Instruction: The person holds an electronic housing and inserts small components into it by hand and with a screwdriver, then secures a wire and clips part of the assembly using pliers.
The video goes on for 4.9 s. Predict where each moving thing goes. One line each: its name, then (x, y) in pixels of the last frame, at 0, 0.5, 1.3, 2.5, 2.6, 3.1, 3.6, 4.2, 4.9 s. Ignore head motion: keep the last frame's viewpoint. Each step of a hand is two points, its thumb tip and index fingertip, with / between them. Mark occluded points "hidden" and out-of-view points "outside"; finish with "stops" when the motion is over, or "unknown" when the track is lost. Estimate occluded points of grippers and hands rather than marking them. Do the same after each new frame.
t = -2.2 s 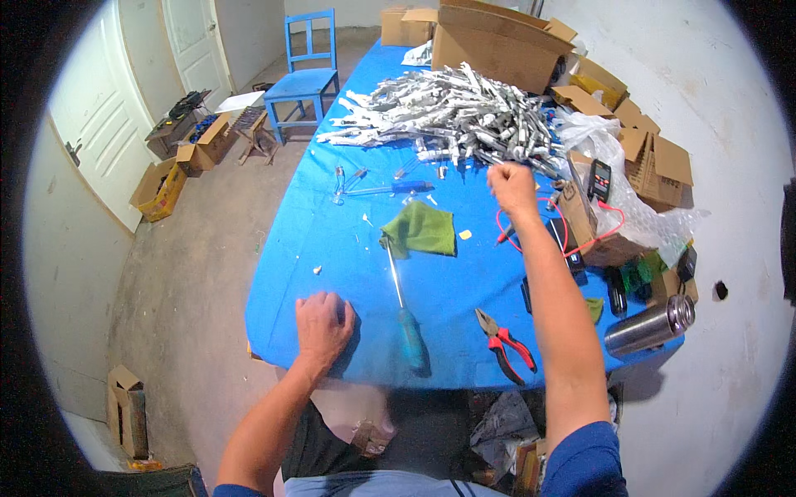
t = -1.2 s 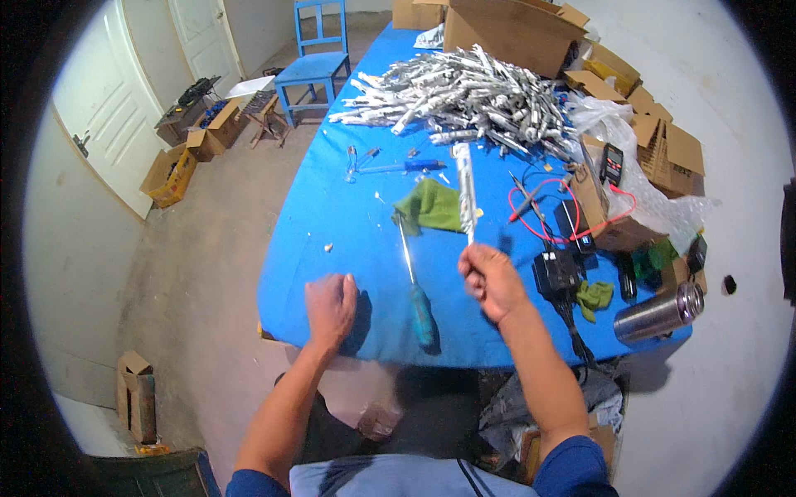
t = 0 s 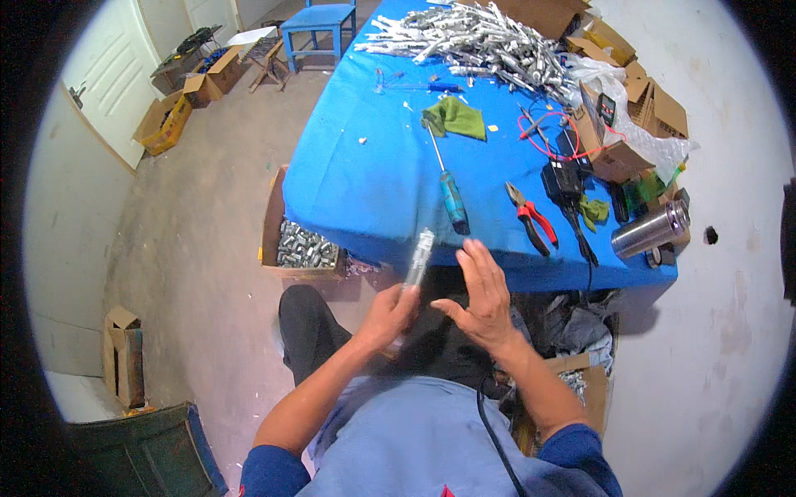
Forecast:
long silver-white metal housing: (414, 273) (426, 326) (421, 345) (446, 354) (440, 354) (429, 340) (433, 343) (428, 342) (426, 343)
left hand: (415, 287)/(416, 308) (431, 338)/(419, 345) (419, 359)/(410, 366) (434, 346)/(442, 378) (428, 344)/(438, 375) (416, 335)/(428, 363) (418, 337)/(429, 367) (433, 348)/(437, 366) (420, 344)/(431, 369)
right hand: (438, 301)/(461, 256) (443, 331)/(451, 300) (430, 350)/(444, 322) (479, 347)/(471, 336) (455, 342)/(443, 333) (440, 334)/(430, 316) (440, 339)/(428, 323) (441, 338)/(441, 317) (439, 342)/(436, 330)

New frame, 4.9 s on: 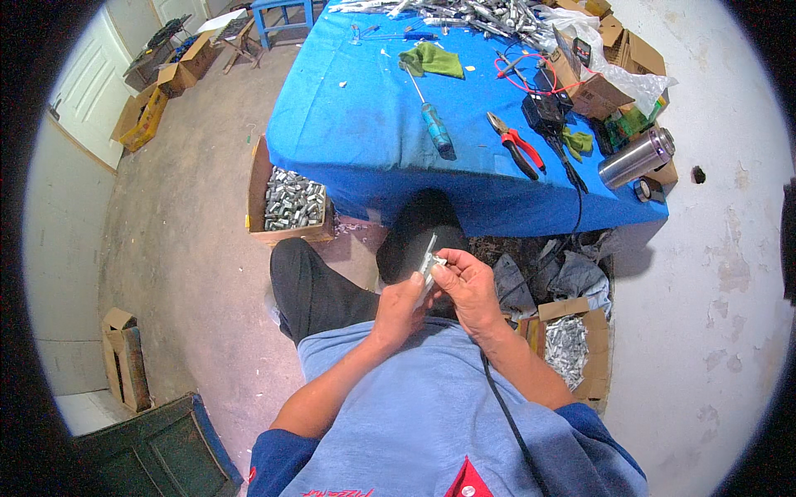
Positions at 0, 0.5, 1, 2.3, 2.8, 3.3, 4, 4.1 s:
long silver-white metal housing: (423, 272) (418, 270) (424, 273) (402, 259) (413, 267) (409, 270) stops
small silver-white insert piece: (437, 262) (428, 262) (431, 264) (436, 279) (617, 319) hidden hidden hidden
left hand: (417, 272)/(431, 302) (409, 268)/(425, 304) (409, 271)/(425, 306) (391, 256)/(408, 292) (400, 262)/(418, 300) (396, 262)/(418, 296) (394, 259)/(410, 293) (394, 260)/(409, 294)
right hand: (436, 268)/(432, 258) (429, 271)/(428, 258) (423, 272)/(430, 268) (443, 268)/(446, 258) (610, 314)/(624, 309) (425, 239)/(419, 243) (419, 249)/(422, 241) (418, 249)/(421, 242)

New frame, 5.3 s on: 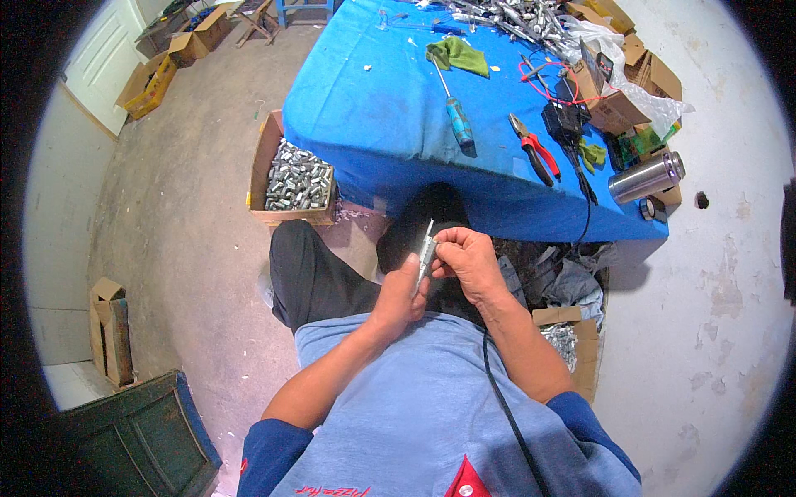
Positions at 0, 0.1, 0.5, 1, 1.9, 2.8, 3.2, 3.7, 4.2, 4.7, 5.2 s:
long silver-white metal housing: (424, 260) (426, 259) (420, 256) (420, 259) (428, 263) (413, 187) (409, 167) (408, 159) stops
teal-handled screwdriver: (451, 102) (451, 102) (451, 102) (451, 102) (451, 102) (451, 102) (457, 106) (493, 190) (485, 216) stops
left hand: (411, 254)/(422, 290) (413, 254)/(422, 289) (409, 251)/(418, 286) (411, 253)/(415, 292) (410, 258)/(422, 297) (395, 192)/(406, 226) (391, 172)/(403, 202) (391, 163)/(401, 192) (393, 161)/(402, 191) unknown
right hand: (438, 245)/(433, 244) (438, 247)/(434, 244) (440, 251)/(436, 247) (546, 293)/(544, 288) (450, 235)/(439, 230) (468, 131)/(478, 124) (454, 126)/(469, 120) (513, 218)/(511, 201) (507, 243)/(502, 227) stops

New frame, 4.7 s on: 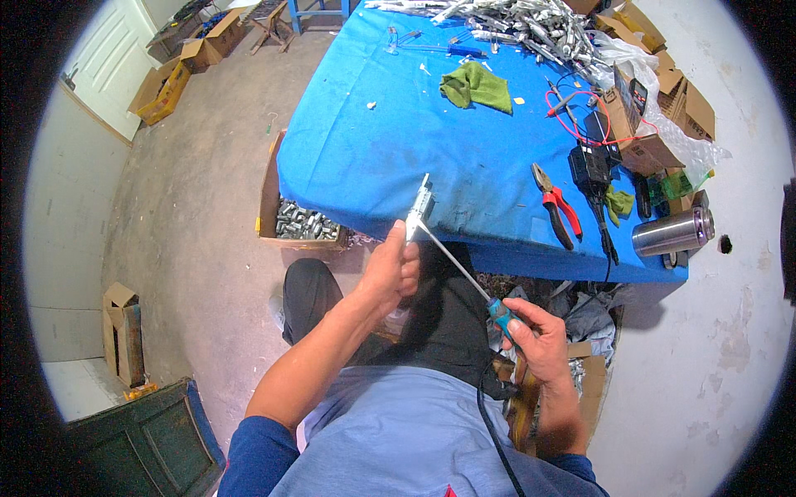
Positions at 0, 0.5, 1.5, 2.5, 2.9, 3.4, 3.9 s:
long silver-white metal housing: (416, 215) (415, 215) (410, 211) (406, 206) (404, 201) stops
teal-handled screwdriver: (486, 297) (489, 297) (481, 287) (476, 278) (467, 279) (475, 264) (465, 269)
right hand: (510, 324)/(505, 304) (513, 323)/(507, 303) (511, 303)/(494, 291) (492, 305)/(495, 281) (474, 308)/(480, 284) (497, 284)/(488, 269) (476, 297)/(482, 274)

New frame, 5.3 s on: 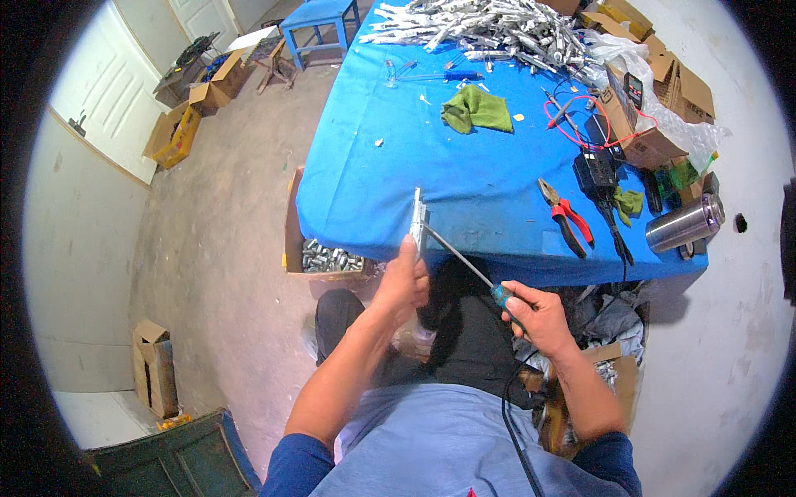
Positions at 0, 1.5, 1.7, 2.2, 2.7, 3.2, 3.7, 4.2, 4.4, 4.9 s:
teal-handled screwdriver: (489, 285) (510, 280) (501, 284) (495, 274) (492, 272) (500, 265) (499, 263) (492, 271) stops
right hand: (509, 302)/(503, 287) (529, 303)/(523, 286) (520, 303)/(515, 283) (515, 291)/(511, 270) (512, 296)/(507, 272) (522, 282)/(512, 266) (522, 279)/(509, 263) (510, 294)/(505, 269) (508, 293)/(501, 268) (515, 285)/(503, 266)

